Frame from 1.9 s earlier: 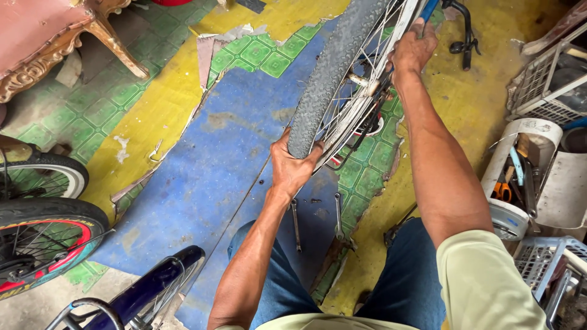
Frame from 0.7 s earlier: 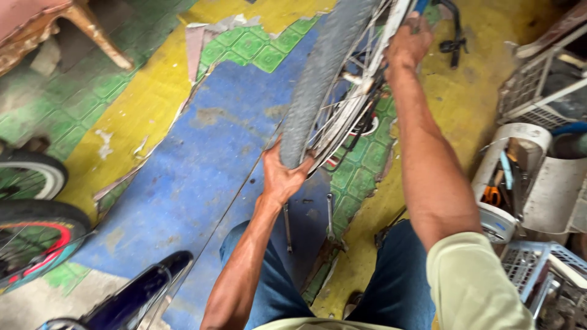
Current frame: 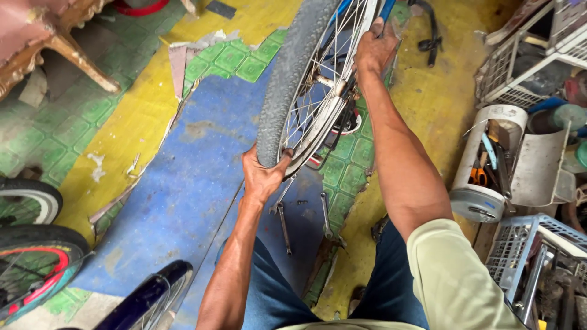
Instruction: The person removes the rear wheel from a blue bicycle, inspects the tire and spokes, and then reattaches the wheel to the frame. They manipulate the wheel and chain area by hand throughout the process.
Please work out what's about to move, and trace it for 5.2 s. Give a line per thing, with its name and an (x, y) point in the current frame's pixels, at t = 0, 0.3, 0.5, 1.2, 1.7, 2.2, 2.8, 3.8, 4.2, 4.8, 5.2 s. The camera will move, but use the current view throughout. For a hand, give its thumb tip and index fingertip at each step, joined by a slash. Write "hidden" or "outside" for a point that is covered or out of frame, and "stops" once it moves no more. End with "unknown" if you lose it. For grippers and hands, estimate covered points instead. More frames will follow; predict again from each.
blue bicycle: (376, 16) (371, 12) (369, 11) (359, 12) outside outside outside outside outside outside outside
rear bicycle wheel with knobby tire: (316, 78) (310, 77) (304, 75) (305, 73) (315, 79) (312, 96) (324, 97) (330, 126) (332, 136) (313, 139) (313, 139)
left hand: (288, 152)/(282, 151) (288, 148)/(282, 146) (287, 147)/(277, 147) (283, 148)/(275, 143) (281, 127)/(258, 119) (293, 106)/(261, 99) outside outside outside outside outside
right hand: (381, 16)/(373, 21) (381, 8)/(373, 18) (378, 9)/(373, 14) outside/(366, 2) (344, 13)/(340, 23) (366, 57)/(358, 70) outside/(335, 7) outside/(358, 9) (314, 7)/(358, 38) outside outside

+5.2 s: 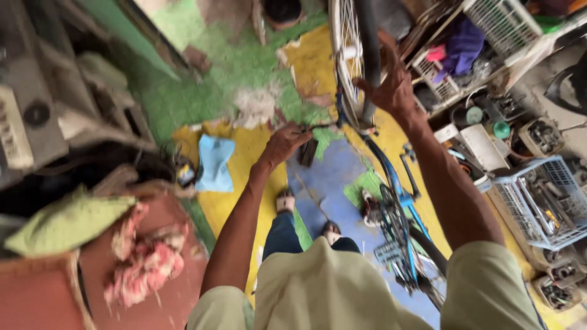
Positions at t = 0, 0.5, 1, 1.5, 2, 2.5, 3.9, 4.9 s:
blue bicycle: (399, 197) (391, 185) (397, 179) (410, 182) (417, 180) (415, 175) (420, 197) (420, 197)
left hand: (315, 133)/(311, 119) (401, 41)/outside (408, 43)/(404, 5) (433, 35)/outside (444, 35)/outside (438, 35)/(431, 4) (451, 260)/(463, 239) (422, 283)/(429, 274)
right hand: (349, 79)/(378, 38) (364, 58)/(376, 37) (371, 66)/(382, 49) (398, 59)/(406, 43) (408, 54)/(418, 41) (403, 59)/(414, 45) (480, 316)/(501, 329) (465, 328)/outside

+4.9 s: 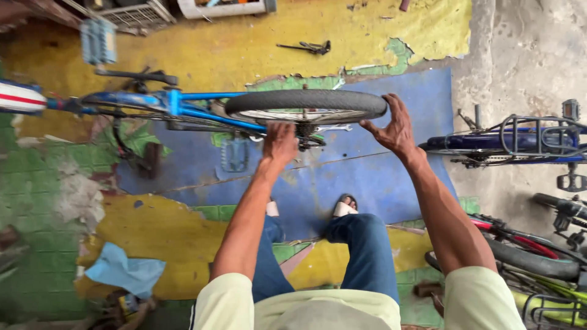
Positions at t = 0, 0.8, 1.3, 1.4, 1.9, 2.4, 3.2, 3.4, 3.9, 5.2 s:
blue bicycle: (165, 103) (188, 102) (175, 99) stops
rear bicycle wheel with knobby tire: (305, 110) (305, 65) (303, 57) (302, 56) (304, 58) (307, 57) (309, 55) (309, 52) (308, 51) (307, 57)
left hand: (300, 139)/(294, 126) (299, 145)/(289, 125) (294, 130)/(281, 125) (293, 128)/(279, 126) (294, 128)/(281, 124) (296, 128)/(280, 124) (298, 129)/(282, 126) (298, 129)/(282, 126) (298, 129)/(279, 125) (302, 133)/(279, 128)
right hand: (360, 122)/(387, 92) (379, 100)/(377, 90) (377, 91)/(377, 86) (378, 94)/(376, 88) (378, 99)/(376, 94) (387, 109)/(388, 88) (400, 87)/(389, 75) (417, 77)/(390, 72) (417, 85)/(384, 77) (383, 82)/(386, 74)

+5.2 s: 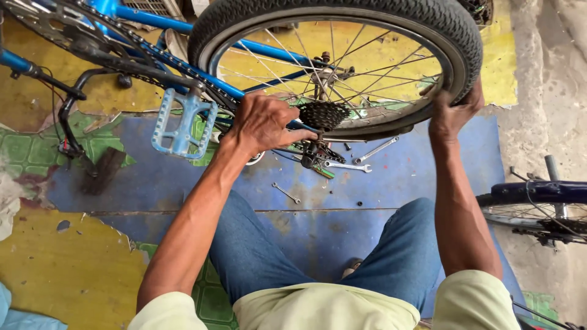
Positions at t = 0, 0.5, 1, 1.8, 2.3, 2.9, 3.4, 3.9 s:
blue bicycle: (115, 35) (117, 31) (111, 30) (114, 28) (110, 25) stops
right hand: (451, 76)/(451, 71) (510, 85)/(450, 84) (521, 46)/(445, 55) (486, 72)/(434, 71) (424, 127)/(433, 101) (446, 104)/(437, 83) (443, 100)/(473, 69) (422, 58)/(466, 20)

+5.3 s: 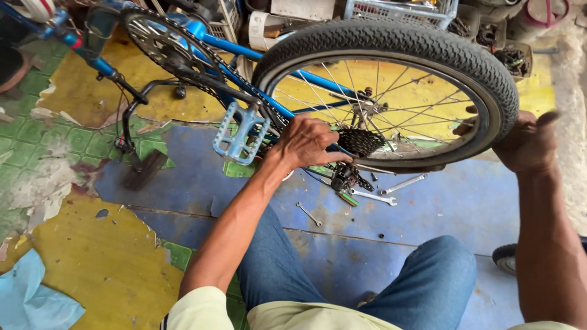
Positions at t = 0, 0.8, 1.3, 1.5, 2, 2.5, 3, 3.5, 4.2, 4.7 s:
rear bicycle wheel with knobby tire: (381, 99) (373, 101) (372, 102) (369, 103) (369, 106) (374, 104) (375, 107) (374, 104) (373, 102) (366, 107)
left hand: (348, 162)/(321, 147) (344, 166)/(322, 148) (340, 164)/(320, 146) (339, 166)/(319, 150) (338, 168)/(317, 152) (341, 168)/(317, 151) (345, 170)/(316, 154) (347, 165)/(325, 156) (344, 166)/(321, 157) (337, 167)/(318, 159)
right hand: (560, 107)/(478, 114) (456, 97)/(423, 103) (444, 96)/(414, 92) (442, 118)/(417, 109) (437, 113)/(415, 107) (520, 106)/(454, 106) (465, 131)/(487, 122) (463, 133)/(484, 119) (574, 75)/(489, 72) (483, 97)/(466, 91)

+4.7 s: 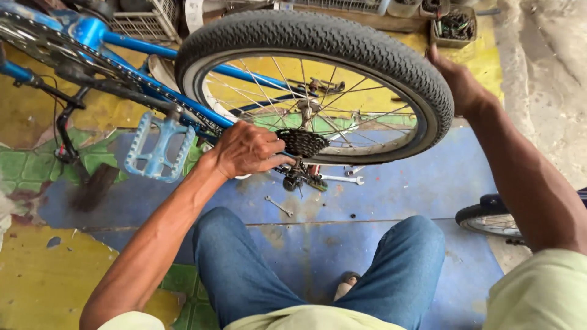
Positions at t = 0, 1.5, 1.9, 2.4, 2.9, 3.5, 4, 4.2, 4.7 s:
right hand: (425, 67)/(410, 62) (405, 121)/(423, 108) (398, 124)/(416, 110) (393, 125)/(416, 105) (390, 126)/(413, 106) (394, 124)/(415, 109) (456, 134)/(488, 127) (493, 239)/(473, 250) outside/(473, 307)

